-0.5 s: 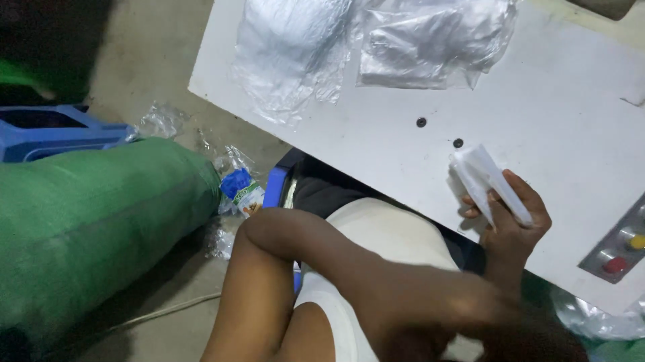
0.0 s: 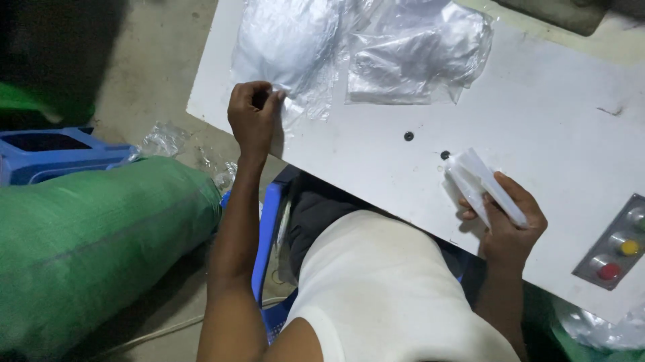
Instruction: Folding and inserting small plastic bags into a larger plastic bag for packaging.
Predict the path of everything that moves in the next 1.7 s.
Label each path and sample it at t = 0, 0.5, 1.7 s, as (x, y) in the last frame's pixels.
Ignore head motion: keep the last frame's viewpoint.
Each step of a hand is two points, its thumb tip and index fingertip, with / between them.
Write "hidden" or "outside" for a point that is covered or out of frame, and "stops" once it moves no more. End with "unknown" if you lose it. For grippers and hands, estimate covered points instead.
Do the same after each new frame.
folded white plastic bags: (482, 186) (512, 194) (461, 173)
clear plastic bag: hidden (379, 99) (423, 149)
left hand: (275, 89)/(269, 88) (387, 116)/(387, 120) (394, 158)/(387, 147)
right hand: (485, 195)/(497, 178) (514, 204)/(531, 188) (480, 203)/(459, 170)

